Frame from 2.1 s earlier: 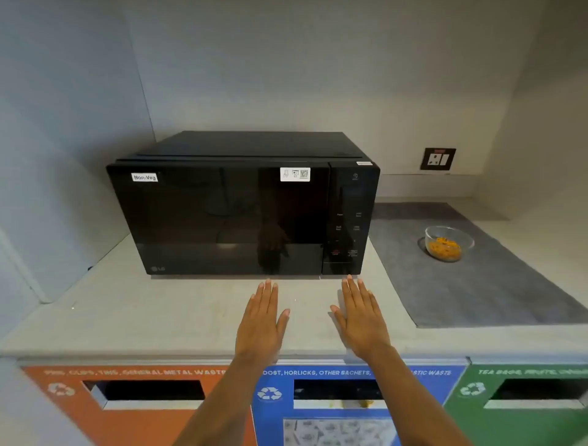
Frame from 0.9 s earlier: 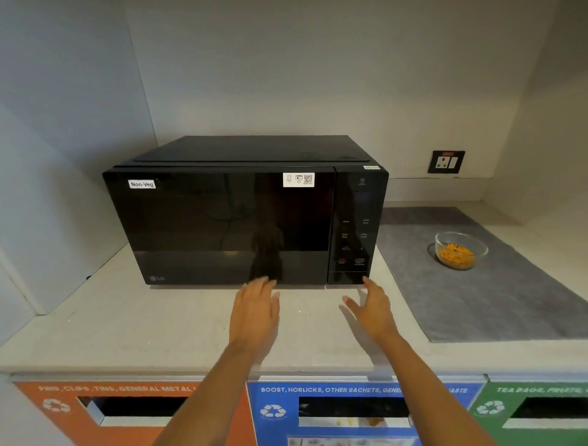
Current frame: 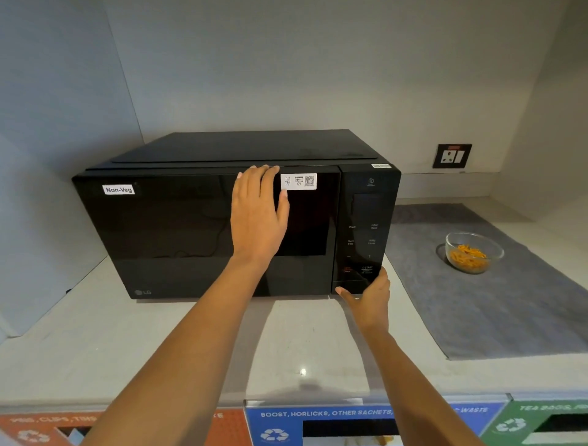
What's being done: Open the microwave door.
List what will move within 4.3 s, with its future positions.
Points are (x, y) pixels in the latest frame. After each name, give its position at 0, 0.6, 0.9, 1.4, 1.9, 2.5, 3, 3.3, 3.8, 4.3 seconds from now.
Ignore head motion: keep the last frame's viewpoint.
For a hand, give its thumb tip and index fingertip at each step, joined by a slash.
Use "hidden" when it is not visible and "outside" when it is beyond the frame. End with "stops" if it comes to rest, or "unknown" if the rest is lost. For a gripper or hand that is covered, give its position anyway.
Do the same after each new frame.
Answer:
black microwave door: (219, 236) (219, 236) (219, 241) (213, 256) (192, 308) (68, 371) outside outside outside outside
left hand: (280, 191)/(270, 169) (282, 190)/(270, 170) (280, 192)/(267, 175) (270, 181)/(267, 180) (210, 173)/(204, 214) outside/(11, 228) outside outside outside (20, 242)/(20, 232)
right hand: (337, 285)/(373, 266) (337, 282)/(371, 266) (336, 282)/(369, 266) (350, 317)/(369, 300) (354, 335)/(363, 315) (355, 337)/(363, 317) (340, 325)/(347, 307) stops

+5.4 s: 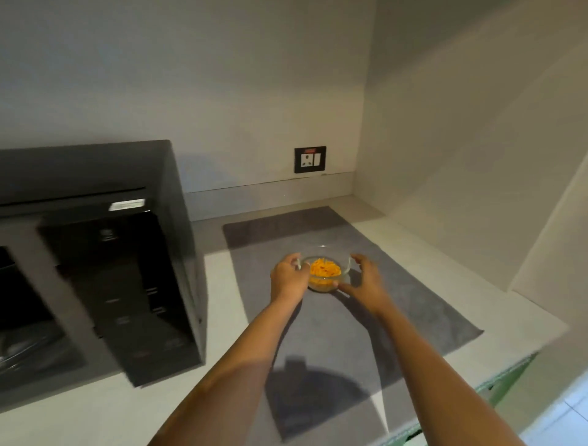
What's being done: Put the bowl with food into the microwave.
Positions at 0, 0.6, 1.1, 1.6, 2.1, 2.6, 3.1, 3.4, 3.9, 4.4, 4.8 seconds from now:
glass bowl with orange food: (324, 272) (324, 269) (305, 275) (179, 388) outside outside outside outside outside outside outside
left hand: (306, 266)/(301, 259) (308, 251)/(316, 256) (321, 308)/(289, 260) outside/(156, 338) outside outside outside outside outside outside outside
right hand: (335, 291)/(353, 259) (321, 295)/(339, 252) (310, 312)/(322, 257) outside/(209, 342) outside outside outside outside outside outside/(13, 271) outside/(13, 270)

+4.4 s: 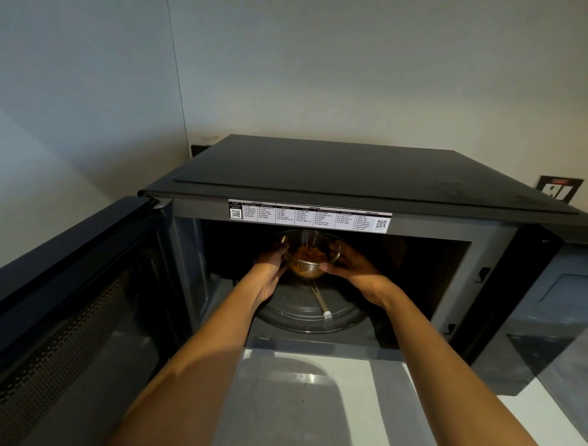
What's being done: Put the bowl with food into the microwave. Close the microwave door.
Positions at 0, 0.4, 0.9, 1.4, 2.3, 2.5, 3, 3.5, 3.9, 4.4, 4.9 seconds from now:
black microwave door: (78, 326) (78, 326) (78, 326) (78, 326) (78, 326) (78, 326) (78, 326) (78, 326) (6, 391) (7, 399) (117, 379)
left hand: (288, 247)/(290, 241) (288, 247)/(289, 241) (287, 247)/(289, 242) (286, 245)/(287, 240) (286, 243)/(290, 242) (284, 243)/(284, 244) (283, 261)/(291, 251) (231, 268)/(241, 244) (19, 317)/(1, 297) outside (22, 361)/(34, 337)
right hand: (320, 268)/(325, 242) (320, 268)/(325, 241) (320, 270)/(326, 243) (319, 273)/(325, 242) (317, 273)/(326, 242) (320, 277)/(334, 242) (357, 294)/(351, 284) (437, 426)/(430, 392) outside/(444, 415) stops

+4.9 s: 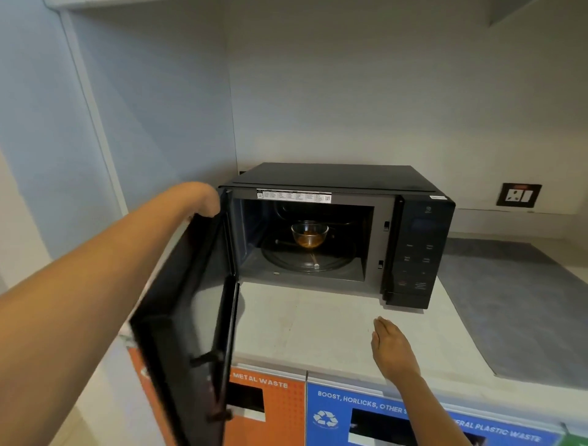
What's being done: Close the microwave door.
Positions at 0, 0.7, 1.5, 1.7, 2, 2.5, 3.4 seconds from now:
black microwave door: (193, 308) (299, 259) (298, 243) stops
left hand: (204, 212)/(199, 216) (292, 197)/(269, 201) (301, 201)/(276, 192) (302, 204)/(286, 192) (332, 203)/(330, 190) stops
right hand: (373, 332)/(378, 316) (392, 334)/(402, 321) (386, 334)/(403, 319) stops

